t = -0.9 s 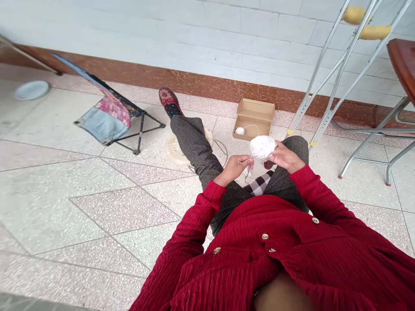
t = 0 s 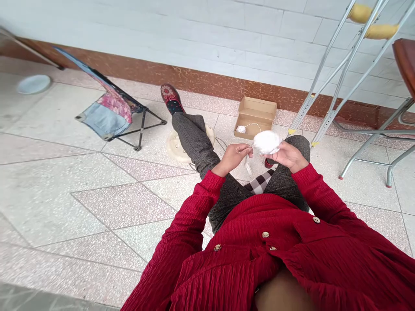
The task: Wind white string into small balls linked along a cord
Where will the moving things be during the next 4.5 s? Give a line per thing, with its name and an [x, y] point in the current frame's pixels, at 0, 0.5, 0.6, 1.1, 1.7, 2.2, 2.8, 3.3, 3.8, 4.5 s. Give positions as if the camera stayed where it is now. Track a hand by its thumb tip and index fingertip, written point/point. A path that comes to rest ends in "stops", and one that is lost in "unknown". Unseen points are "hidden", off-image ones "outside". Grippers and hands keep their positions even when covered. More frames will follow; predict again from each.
large white string ball: [267, 143] [256, 155] [257, 160] [264, 100] [268, 36] [265, 95] [259, 89] [273, 39] [256, 109] [270, 73]
left hand: [253, 150]/[252, 158] [254, 150]/[254, 153] [255, 148]/[255, 152] [253, 99]/[254, 108] [259, 85]/[255, 99] [256, 80]/[254, 90] [249, 97]/[247, 107] [249, 75]/[248, 88] [246, 97]/[244, 104] [256, 112]/[253, 120]
right hand: [273, 145]/[266, 136] [259, 158]/[257, 150] [262, 160]/[256, 152] [274, 99]/[262, 96] [263, 50]/[277, 23] [275, 94]/[262, 85] [258, 93]/[256, 77] [286, 37]/[274, 36] [256, 110]/[257, 102] [263, 80]/[269, 65]

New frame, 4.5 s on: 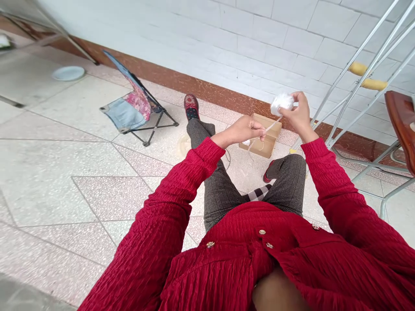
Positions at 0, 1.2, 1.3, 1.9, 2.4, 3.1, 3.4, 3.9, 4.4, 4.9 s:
large white string ball: [282, 105] [264, 144] [269, 143] [277, 103] [267, 149] [271, 143] [276, 135] [301, 121] [288, 123] [283, 112]
right hand: [276, 109]/[281, 98] [269, 142]/[263, 136] [275, 140]/[266, 133] [277, 107]/[278, 95] [269, 146]/[264, 141] [276, 143]/[266, 128] [284, 128]/[271, 125] [312, 118]/[299, 112] [296, 118]/[287, 114] [291, 107]/[281, 106]

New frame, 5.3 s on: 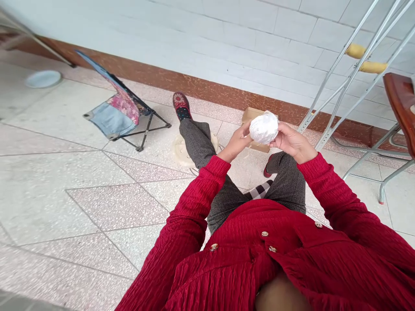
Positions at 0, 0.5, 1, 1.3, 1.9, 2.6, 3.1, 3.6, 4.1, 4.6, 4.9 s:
large white string ball: [264, 129] [275, 117] [258, 148] [265, 138] [261, 159] [274, 125] [269, 141] [266, 138] [254, 135] stops
left hand: [259, 135]/[258, 124] [262, 153]/[259, 161] [255, 133]/[254, 139] [253, 137]/[254, 143] [257, 143]/[256, 145] [262, 156]/[261, 163] [256, 149]/[255, 157] [258, 155]/[258, 160] [261, 151]/[259, 155] [256, 142]/[258, 144] [253, 141]/[255, 143]
right hand: [272, 124]/[266, 120] [281, 117]/[276, 110] [263, 149]/[259, 140] [273, 144]/[265, 131] [268, 158]/[261, 152] [272, 129]/[277, 117] [268, 144]/[272, 136] [266, 133]/[267, 136] [264, 145]/[265, 144] [258, 156]/[254, 158] [261, 157]/[259, 162]

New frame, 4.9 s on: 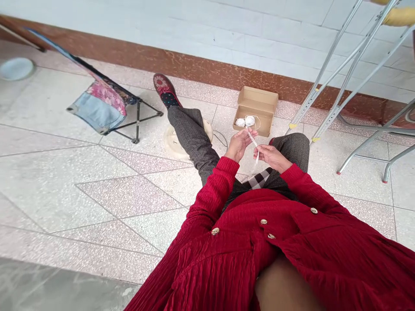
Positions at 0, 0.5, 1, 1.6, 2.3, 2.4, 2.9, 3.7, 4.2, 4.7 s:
small white string bundle: [254, 143] [263, 147] [257, 143] [259, 134] [256, 137] [259, 135] [257, 147] [257, 136] [256, 148] [264, 128]
left hand: [248, 128]/[251, 130] [248, 141]/[249, 137] [252, 138]/[257, 139] [257, 149]/[257, 156] [254, 149]/[253, 157] [256, 154]/[254, 162] [251, 147]/[251, 155] [251, 139]/[250, 146] [252, 145]/[249, 152] [256, 153]/[252, 161]
right hand: [256, 147]/[255, 152] [260, 142]/[259, 147] [257, 149]/[254, 149] [257, 136]/[254, 129] [258, 142]/[252, 134] [258, 138]/[255, 132] [260, 161]/[250, 144] [261, 158]/[252, 132] [260, 163]/[252, 146] [262, 148]/[259, 123]

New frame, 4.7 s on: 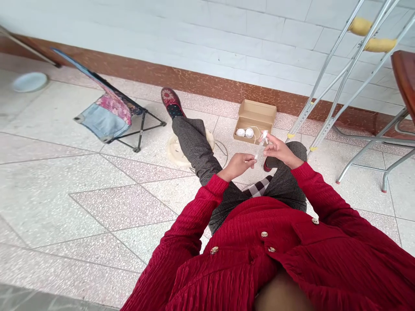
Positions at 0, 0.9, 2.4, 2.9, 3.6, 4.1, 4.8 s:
small white string bundle: [265, 136] [257, 145] [256, 154] [259, 158] [257, 154] [264, 135] [260, 141]
left hand: [257, 160]/[253, 168] [250, 153]/[250, 158] [251, 155]/[250, 161] [251, 146]/[250, 153] [249, 148]/[249, 153] [258, 158]/[257, 165] [258, 162]/[256, 169]
right hand: [263, 155]/[259, 132] [260, 162]/[253, 143] [265, 172]/[254, 153] [268, 169]/[254, 158] [264, 173]/[254, 152] [262, 158]/[259, 133] [262, 163]/[257, 141]

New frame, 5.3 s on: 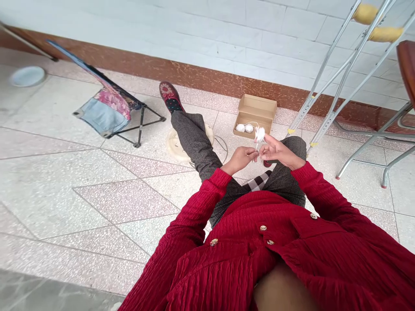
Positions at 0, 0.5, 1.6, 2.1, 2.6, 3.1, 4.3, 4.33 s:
small white string bundle: [260, 134] [256, 158] [253, 137] [254, 132] [259, 127] [256, 129] [259, 135] [260, 135]
left hand: [258, 153]/[256, 161] [251, 145]/[250, 151] [253, 141]/[256, 134] [253, 132]/[254, 131] [252, 134]/[254, 135] [253, 141]/[252, 149] [261, 151]/[259, 159] [261, 152]/[258, 160]
right hand: [261, 158]/[254, 135] [259, 173]/[251, 159] [255, 140]/[255, 143] [257, 129]/[254, 127] [263, 126]/[263, 126] [257, 125]/[259, 127] [264, 135]/[266, 134] [263, 134]/[266, 134]

